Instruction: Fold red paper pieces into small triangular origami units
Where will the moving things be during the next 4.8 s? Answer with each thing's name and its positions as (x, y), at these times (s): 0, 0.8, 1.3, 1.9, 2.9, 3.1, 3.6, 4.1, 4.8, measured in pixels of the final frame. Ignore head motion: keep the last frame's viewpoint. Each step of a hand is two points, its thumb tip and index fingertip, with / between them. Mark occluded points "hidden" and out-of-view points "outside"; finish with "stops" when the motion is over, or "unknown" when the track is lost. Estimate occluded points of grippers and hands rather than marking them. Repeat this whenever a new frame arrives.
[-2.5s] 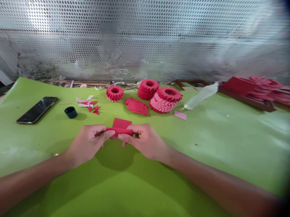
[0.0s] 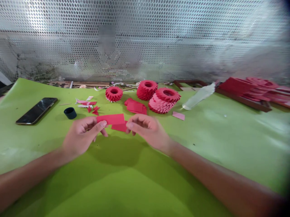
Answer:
red origami paper piece: (111, 119) (118, 143) (116, 151) (118, 145) (117, 137) (117, 138) (119, 138) (117, 133) (118, 140)
left hand: (107, 124)/(106, 132) (112, 132)/(108, 145) (117, 143)/(117, 149) (113, 139)/(117, 146) (112, 136)/(117, 138) (113, 136)/(116, 139) (115, 138)/(116, 142) (113, 135)/(112, 138) (114, 142)/(111, 142)
right hand: (124, 125)/(124, 127) (126, 141)/(118, 145) (118, 158)/(113, 156) (122, 143)/(122, 148) (120, 138)/(119, 135) (121, 137)/(120, 141) (120, 134)/(118, 137) (127, 128)/(117, 123) (125, 138)/(120, 139)

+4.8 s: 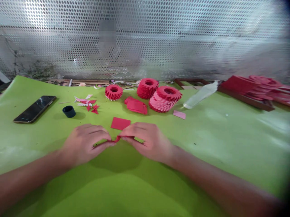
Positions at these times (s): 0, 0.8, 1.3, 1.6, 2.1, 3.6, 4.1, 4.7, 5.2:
red origami paper piece: (117, 139) (118, 143) (119, 142) (119, 142) (121, 141) (114, 150) (115, 151) stops
left hand: (113, 141)/(111, 142) (114, 157)/(120, 151) (114, 157)/(123, 149) (113, 156)/(121, 151) (113, 155)/(122, 149) (114, 143)/(113, 153) (114, 141)/(112, 153) (113, 143)/(110, 155) (114, 141)/(110, 153)
right hand: (125, 137)/(119, 138) (122, 142)/(123, 143) (119, 140)/(123, 140) (119, 140)/(122, 137) (122, 141)/(120, 136) (123, 147)/(119, 152) (116, 145)/(117, 150) (115, 147)/(120, 153) (114, 146)/(123, 152)

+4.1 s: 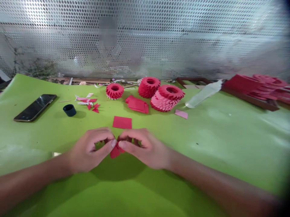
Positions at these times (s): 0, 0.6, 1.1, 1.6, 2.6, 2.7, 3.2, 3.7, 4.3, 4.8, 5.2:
red origami paper piece: (116, 150) (118, 150) (118, 151) (117, 150) (116, 135) (116, 135) (112, 142) (114, 140) (114, 136) (116, 138) (115, 133)
left hand: (115, 140)/(113, 152) (114, 142)/(111, 155) (116, 140)/(111, 152) (113, 141)/(113, 153) (115, 136)/(112, 148) (114, 135)/(112, 145) (112, 140)/(117, 143) (114, 140)/(113, 143) (113, 138)/(113, 141) (113, 143)/(116, 145) (115, 134)/(115, 148)
right hand: (117, 144)/(118, 149) (116, 147)/(122, 152) (115, 146)/(124, 151) (119, 142)/(122, 153) (122, 141)/(121, 144) (122, 142)/(123, 144) (120, 152)/(118, 151) (120, 151)/(117, 150) (118, 145)/(117, 144) (117, 145)/(116, 138) (118, 141)/(118, 126)

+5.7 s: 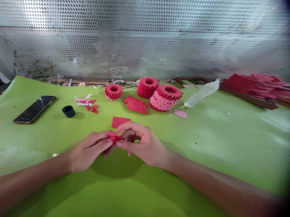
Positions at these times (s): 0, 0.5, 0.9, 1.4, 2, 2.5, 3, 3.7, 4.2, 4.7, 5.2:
red origami paper piece: (115, 138) (118, 138) (115, 139) (116, 139) (116, 138) (118, 140) (119, 142) (118, 144) (116, 140) (113, 135) (114, 138)
left hand: (114, 138)/(112, 154) (116, 139)/(110, 153) (114, 140)/(105, 151) (116, 140)/(112, 149) (116, 138)/(109, 148) (119, 144)/(107, 151) (117, 141)/(109, 151) (113, 142)/(113, 144) (114, 138)/(113, 144) (112, 136)/(110, 146) (113, 138)/(112, 148)
right hand: (115, 146)/(114, 135) (115, 144)/(113, 133) (116, 139)/(118, 145) (117, 138)/(120, 145) (118, 138)/(123, 145) (114, 143)/(121, 148) (114, 141)/(122, 147) (114, 144)/(118, 149) (120, 144)/(124, 150) (120, 129)/(119, 142) (116, 136)/(120, 143)

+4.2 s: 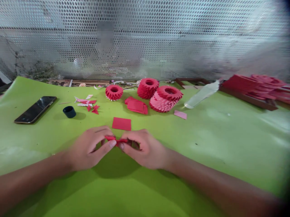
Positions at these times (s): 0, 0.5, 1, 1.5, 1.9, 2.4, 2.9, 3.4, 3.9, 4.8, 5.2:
left hand: (114, 139)/(114, 145) (112, 136)/(110, 146) (113, 138)/(113, 148) (112, 136)/(118, 137) (112, 139)/(116, 142) (113, 135)/(113, 131) (115, 139)/(116, 135) (115, 136)/(109, 147) (116, 139)/(109, 149) (114, 141)/(111, 149) (114, 139)/(107, 150)
right hand: (120, 144)/(124, 151) (121, 129)/(119, 143) (117, 137)/(121, 143) (120, 131)/(122, 140) (117, 134)/(119, 139) (117, 138)/(118, 143) (114, 143)/(119, 150) (118, 138)/(121, 144) (117, 140)/(120, 145) (115, 147)/(121, 152) (113, 144)/(120, 148)

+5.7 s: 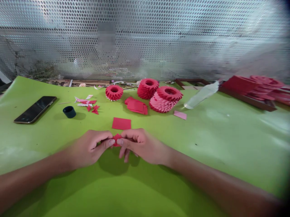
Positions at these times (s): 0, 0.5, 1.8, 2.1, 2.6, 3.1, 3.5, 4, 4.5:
red origami paper piece: (117, 140) (118, 138) (119, 136) (119, 135) (119, 135) (116, 135) stops
left hand: (114, 139)/(106, 150) (113, 144)/(114, 141) (116, 141)/(114, 134) (114, 137)/(114, 144) (112, 139)/(110, 148) (115, 140)/(110, 152) (114, 135)/(113, 148) (114, 135)/(114, 148) (116, 141)/(112, 150)
right hand: (114, 140)/(117, 148) (114, 140)/(118, 146) (118, 139)/(120, 147) (118, 139)/(120, 147) (118, 138)/(119, 145) (117, 137)/(120, 148) (118, 143)/(115, 132) (118, 140)/(118, 141) (118, 134)/(122, 129)

